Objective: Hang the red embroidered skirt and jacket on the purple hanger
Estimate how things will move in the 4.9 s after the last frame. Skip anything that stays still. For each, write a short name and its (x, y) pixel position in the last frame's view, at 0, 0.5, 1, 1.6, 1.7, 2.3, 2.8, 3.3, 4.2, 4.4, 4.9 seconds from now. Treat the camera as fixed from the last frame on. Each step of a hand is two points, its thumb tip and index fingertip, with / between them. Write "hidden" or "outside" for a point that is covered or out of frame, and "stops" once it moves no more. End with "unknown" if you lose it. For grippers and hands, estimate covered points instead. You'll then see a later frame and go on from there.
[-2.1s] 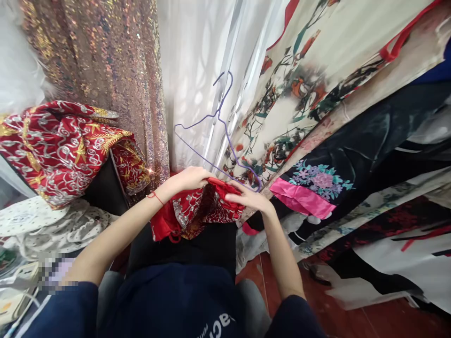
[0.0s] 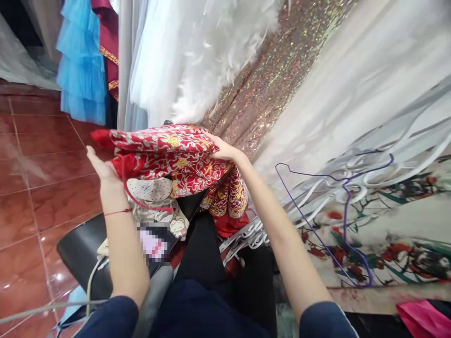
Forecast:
red embroidered skirt: (169, 158) (182, 163) (176, 159) (188, 156) (196, 158) (254, 228) (267, 243) (266, 249) (260, 247) (275, 254) (287, 259)
purple wire hanger: (335, 202) (335, 202) (335, 202) (335, 202) (335, 202) (335, 202) (335, 202) (335, 202) (335, 202) (335, 202) (333, 193)
right hand: (209, 152)/(203, 125) (205, 171)/(211, 140) (205, 173)/(213, 143) (243, 161)/(236, 154) (259, 177)/(250, 171) (291, 242)/(285, 238) (257, 268)/(247, 263) (249, 273)/(243, 255) (306, 277)/(302, 277) (332, 290)/(326, 289) (356, 295)/(346, 294)

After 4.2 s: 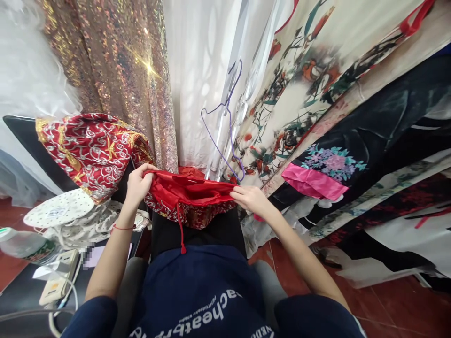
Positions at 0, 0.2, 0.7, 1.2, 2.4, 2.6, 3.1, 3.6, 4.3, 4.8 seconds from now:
red embroidered skirt: (192, 199) (203, 197) (215, 195) (213, 193) (216, 189) (213, 190) (210, 186) (207, 183) (207, 180) (204, 178)
purple wire hanger: (223, 125) (223, 125) (224, 124) (215, 118) (214, 118) (213, 117) (214, 120) (217, 119) (213, 118) (211, 117)
left hand: (151, 175)/(157, 173) (168, 171)/(169, 169) (223, 158)/(224, 156) (221, 161)/(220, 164) (222, 161)/(225, 165) (218, 159)/(222, 159) (172, 169)/(171, 171) (173, 144)/(164, 150) unknown
right hand: (231, 198)/(231, 200) (243, 196)/(243, 198) (255, 190)/(254, 193) (258, 170)/(254, 172) (245, 141)/(241, 147) (238, 141)/(234, 145) (238, 144)/(236, 148) (243, 144)/(243, 147) (241, 147)/(243, 150) (238, 147)/(240, 152)

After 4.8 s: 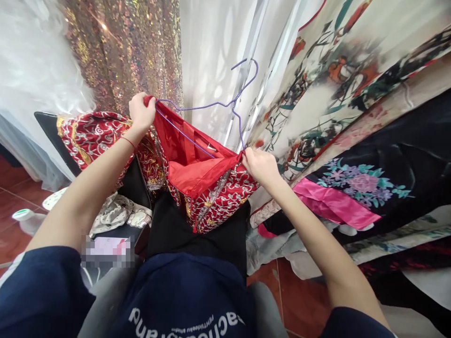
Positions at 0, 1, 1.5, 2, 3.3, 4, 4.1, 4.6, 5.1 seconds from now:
red embroidered skirt: (204, 183) (211, 182) (220, 180) (219, 179) (212, 177) (208, 163) (208, 161) stops
purple wire hanger: (217, 120) (226, 123) (230, 124) (232, 123) (236, 110) stops
left hand: (156, 99)/(151, 103) (160, 105)/(158, 114) (168, 108)/(166, 117) (179, 107)/(176, 117) (186, 126)/(186, 126) (181, 113)/(179, 120) (181, 113)/(180, 120) (186, 115)/(182, 121) (185, 116)/(183, 124)
right hand: (244, 154)/(246, 159) (273, 147)/(264, 148) (293, 143)/(282, 140) (285, 139)/(281, 142) (216, 133)/(215, 136) (203, 128)/(197, 126) (204, 127)/(193, 125) (200, 133)/(189, 135) (198, 133)/(190, 138)

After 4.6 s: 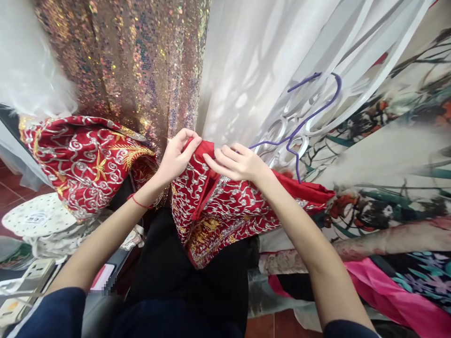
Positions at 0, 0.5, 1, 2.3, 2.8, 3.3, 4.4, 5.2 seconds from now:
red embroidered skirt: (229, 205) (230, 207) (235, 209) (237, 194) (232, 199) (232, 199) (248, 192) (255, 195)
left hand: (204, 138)/(196, 144) (204, 140)/(198, 148) (205, 142)/(198, 149) (198, 139)/(197, 147) (213, 155)/(206, 158) (224, 154)/(215, 148) (232, 155)/(215, 156) (237, 156)/(217, 161)
right hand: (219, 160)/(203, 161) (216, 161)/(203, 166) (225, 116)/(219, 117) (309, 174)/(304, 178) (244, 171)/(256, 157) (243, 157)/(239, 156) (228, 204)/(224, 198) (199, 203)/(200, 205)

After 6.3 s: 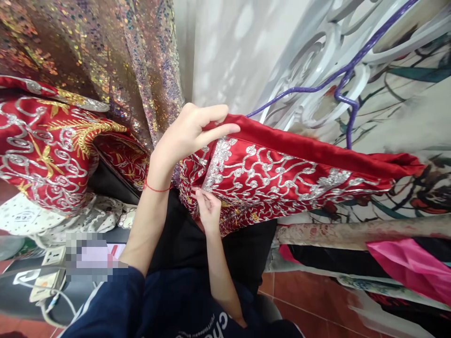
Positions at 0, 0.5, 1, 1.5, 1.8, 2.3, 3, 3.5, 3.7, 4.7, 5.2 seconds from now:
red embroidered skirt: (271, 176) (271, 176) (272, 175) (270, 174) (270, 175) (269, 175) (269, 174) (271, 177) (269, 176) (262, 174) (262, 176)
left hand: (238, 127)/(214, 137) (238, 129)/(214, 138) (237, 130)/(218, 140) (239, 128)/(214, 141) (238, 132)/(220, 139) (240, 128)/(208, 141) (238, 128)/(209, 140) (236, 127)/(205, 138) (237, 129)/(205, 136) (187, 198)/(184, 196) (192, 195)/(197, 199)
right hand: (198, 192)/(192, 193) (203, 197)/(199, 203) (202, 193)/(199, 196) (201, 190)/(199, 195) (201, 188)/(201, 192) (199, 190)/(200, 194) (199, 195)/(198, 200) (198, 194)/(200, 197) (198, 192)/(200, 196) (196, 193)/(195, 196) (188, 194)/(186, 204)

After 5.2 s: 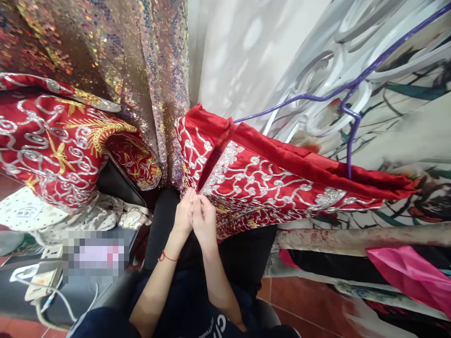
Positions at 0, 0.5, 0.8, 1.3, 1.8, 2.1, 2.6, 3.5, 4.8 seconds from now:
red embroidered skirt: (268, 180) (269, 181) (268, 180) (258, 175) (260, 186) (270, 187) (263, 189) (271, 185) (274, 189)
right hand: (194, 195)/(191, 205) (204, 172)/(197, 180) (213, 153)/(205, 164) (264, 179)/(252, 179) (371, 188)/(358, 203) (443, 185)/(399, 200) (377, 179)/(399, 174) (206, 191)/(211, 178) (208, 203)/(205, 200)

